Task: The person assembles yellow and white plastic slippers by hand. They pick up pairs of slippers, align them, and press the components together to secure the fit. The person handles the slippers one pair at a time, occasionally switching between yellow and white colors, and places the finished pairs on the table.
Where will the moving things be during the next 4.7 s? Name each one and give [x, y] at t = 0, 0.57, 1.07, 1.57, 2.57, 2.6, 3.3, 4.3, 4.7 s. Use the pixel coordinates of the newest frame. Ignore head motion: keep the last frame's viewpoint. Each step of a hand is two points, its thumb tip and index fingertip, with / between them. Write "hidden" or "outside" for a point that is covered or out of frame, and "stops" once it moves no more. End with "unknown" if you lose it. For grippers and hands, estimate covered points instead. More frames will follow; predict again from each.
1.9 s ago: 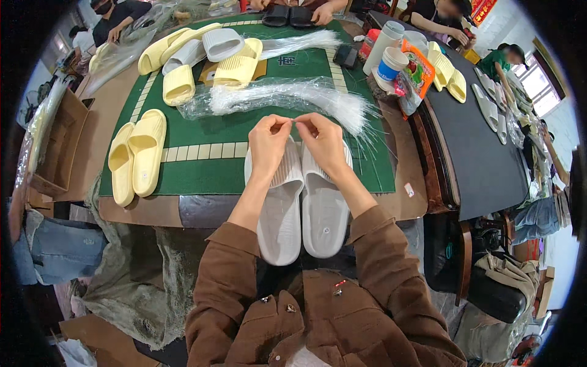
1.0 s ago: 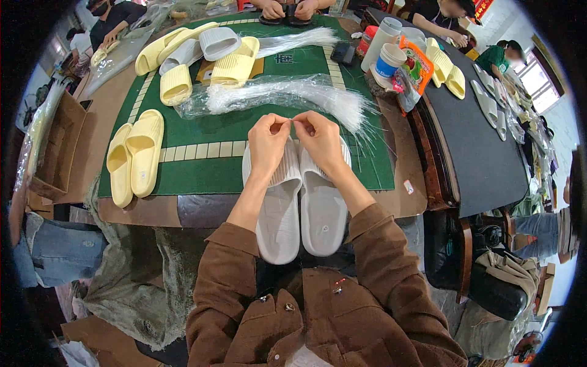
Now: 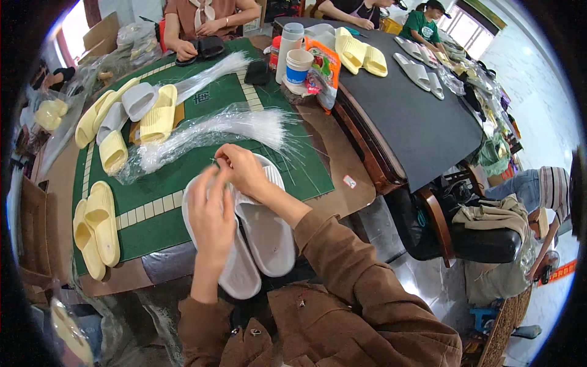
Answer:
white slipper, left foot: [225, 240] [212, 233] [139, 252] [81, 243] [81, 246] [84, 242] [80, 248] stops
white slipper, right foot: [266, 218] [259, 224] [175, 239] [99, 225] [98, 231] [101, 227] [98, 230] stops
yellow slipper, left foot: [349, 50] [349, 50] [349, 50] [349, 50] [395, 125] [391, 132] [216, 188] [237, 240] [203, 232]
yellow slipper, right foot: [373, 60] [373, 60] [373, 60] [373, 60] [411, 121] [411, 129] [279, 254] [232, 173] [236, 214]
thin clear plastic tie: [216, 160] [246, 178] [324, 155] hidden hidden hidden hidden hidden hidden
left hand: [229, 193]/[222, 171] [262, 244]/[250, 221] [161, 251]/[156, 230] [88, 235]/[84, 224] [95, 238]/[86, 225] [97, 237]/[87, 224] [196, 221]/[186, 203] [238, 251]/[219, 218] [186, 233]/[182, 202]
right hand: [221, 159]/[220, 156] [253, 185]/[249, 173] [343, 152]/[333, 148] [371, 90]/[366, 88] [421, 157]/[416, 143] [415, 169]/[410, 152] [230, 249]/[216, 241] [239, 179]/[250, 174] [233, 226]/[232, 206]

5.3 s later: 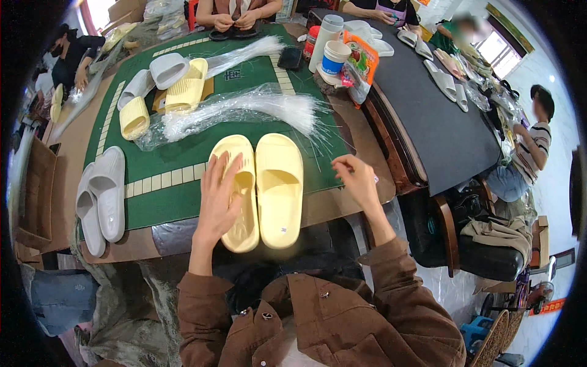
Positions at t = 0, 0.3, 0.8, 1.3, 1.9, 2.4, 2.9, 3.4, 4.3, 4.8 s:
thin clear plastic tie: hidden [334, 150] [380, 151] [489, 178] [389, 155] [376, 155] [279, 206] hidden hidden [263, 135]
left hand: [234, 193]/[239, 157] [239, 151]/[236, 137] [227, 128]/[223, 112] [227, 129]/[223, 113] [297, 186]/[313, 153] [258, 255]/[265, 247] [259, 238]/[261, 228] [273, 204]/[247, 178] [278, 191]/[261, 184] [279, 188]/[261, 186]
right hand: [336, 164]/[335, 161] [334, 164]/[339, 163] [402, 160]/[398, 155] [520, 207]/[520, 195] [409, 151]/[395, 149] [381, 157]/[380, 140] [291, 205]/[287, 193] [277, 189]/[278, 181] [288, 196]/[281, 183] [265, 132]/[267, 128]

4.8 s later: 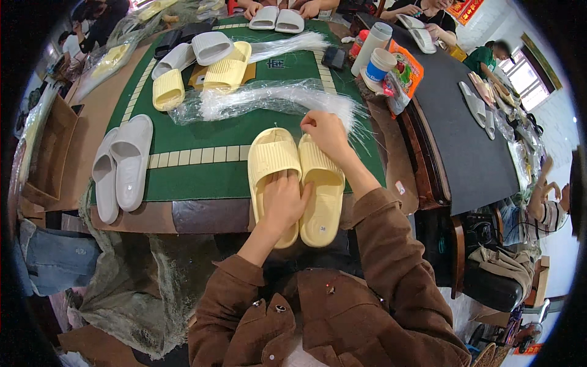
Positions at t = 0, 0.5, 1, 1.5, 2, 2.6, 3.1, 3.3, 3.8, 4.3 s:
thin clear plastic tie: [301, 128] [278, 121] [292, 121] [289, 121] [286, 120] [283, 123] [287, 124] [285, 125] [288, 123] [287, 128]
left hand: [310, 183]/[293, 179] [309, 185]/[290, 181] [310, 186]/[297, 176] [288, 125]/[285, 119] [286, 125]/[284, 126] [283, 125]/[282, 125] [284, 128]/[282, 127] [282, 125]/[279, 125] [285, 123]/[283, 128] [282, 125]/[278, 129]
right hand: [304, 125]/[305, 123] [280, 121]/[278, 121] [295, 120]/[292, 119] [297, 116]/[292, 116] [293, 123]/[286, 110] [289, 124]/[286, 120] [293, 126]/[290, 122] [292, 129]/[289, 125] stops

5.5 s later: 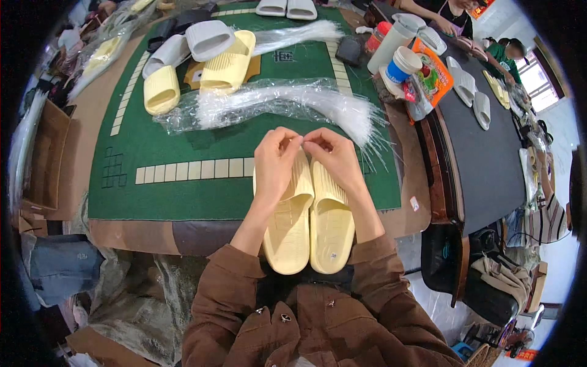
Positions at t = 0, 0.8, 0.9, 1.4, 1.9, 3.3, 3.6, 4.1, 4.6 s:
yellow slipper, left foot: [287, 211] [287, 211] [287, 211] [287, 211] [287, 211] [310, 205] [308, 206] [298, 214] [312, 208]
yellow slipper, right foot: [331, 213] [331, 213] [331, 213] [331, 213] [331, 213] [359, 219] [361, 216] [353, 228] [354, 226]
thin clear plastic tie: [302, 140] [296, 135] [298, 134] [308, 129] [310, 128] [480, 160] [430, 137] [447, 148] [459, 156]
left hand: [298, 136]/[294, 138] [288, 129]/[286, 134] [289, 130]/[288, 132] [295, 135]/[298, 131] [301, 141]/[302, 137] [328, 246]/[336, 217] [338, 234]/[341, 206] [325, 242]/[334, 218] [338, 234]/[344, 212]
right hand: [307, 144]/[307, 140] [307, 139]/[305, 135] [309, 138]/[308, 134] [317, 130]/[316, 127] [330, 113]/[327, 113] [504, 162]/[502, 159] [453, 139]/[449, 136] [511, 164]/[509, 159] [497, 162]/[495, 155]

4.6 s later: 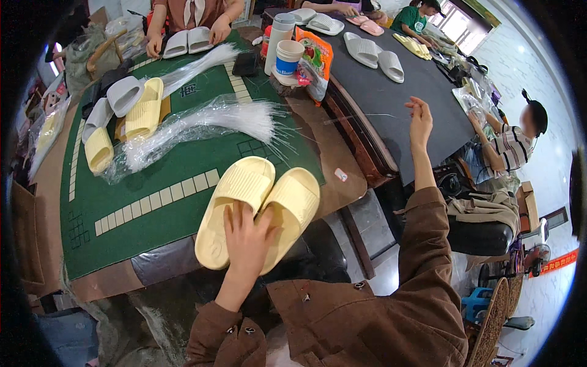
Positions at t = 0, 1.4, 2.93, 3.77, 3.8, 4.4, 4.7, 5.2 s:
yellow slipper, left foot: [234, 210] [63, 254] [63, 254] hidden hidden hidden hidden hidden
yellow slipper, right foot: [287, 217] [75, 242] [75, 242] hidden hidden hidden hidden hidden
white slipper, left foot: [362, 50] [362, 50] [224, 205] [212, 215] stops
white slipper, right foot: [391, 66] [391, 66] [262, 183] [260, 207] stops
thin clear plastic tie: [376, 116] [419, 117] hidden [239, 218] [240, 221] [215, 272] [257, 269] [264, 281]
left hand: [273, 229]/[268, 206] [130, 230]/[122, 216] [203, 212]/[201, 176] [260, 229]/[260, 212] [259, 231]/[261, 217] [256, 244]/[258, 237] [240, 272]/[242, 263] [228, 261]/[229, 246]
right hand: [417, 104]/[412, 98] [382, 84]/[388, 84] [261, 151]/[267, 142] [270, 167]/[257, 165] [274, 167]/[262, 157] [273, 232]/[258, 220] [286, 223]/[275, 214] [274, 230]/[259, 223]

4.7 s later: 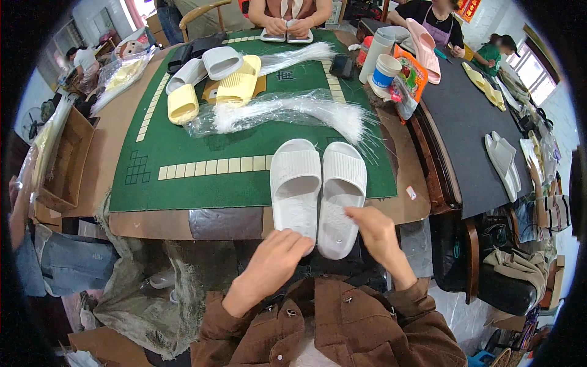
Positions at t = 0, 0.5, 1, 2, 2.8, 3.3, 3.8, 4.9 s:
thin clear plastic tie: [323, 252] [324, 265] hidden hidden [325, 148] [321, 143] [319, 142] [413, 164]
left hand: [301, 252]/[307, 244] [293, 239]/[299, 226] [324, 214]/[305, 182] [328, 201]/[309, 189] [330, 199]/[306, 190] [331, 199]/[305, 190] [329, 195]/[307, 191] [314, 207]/[301, 186]
right hand: [356, 220]/[350, 209] [343, 223]/[333, 213] [335, 196]/[336, 182] [330, 195]/[332, 190] [345, 205]/[337, 191] [325, 135]/[322, 128] [318, 132]/[318, 130] [446, 140]/[439, 140]

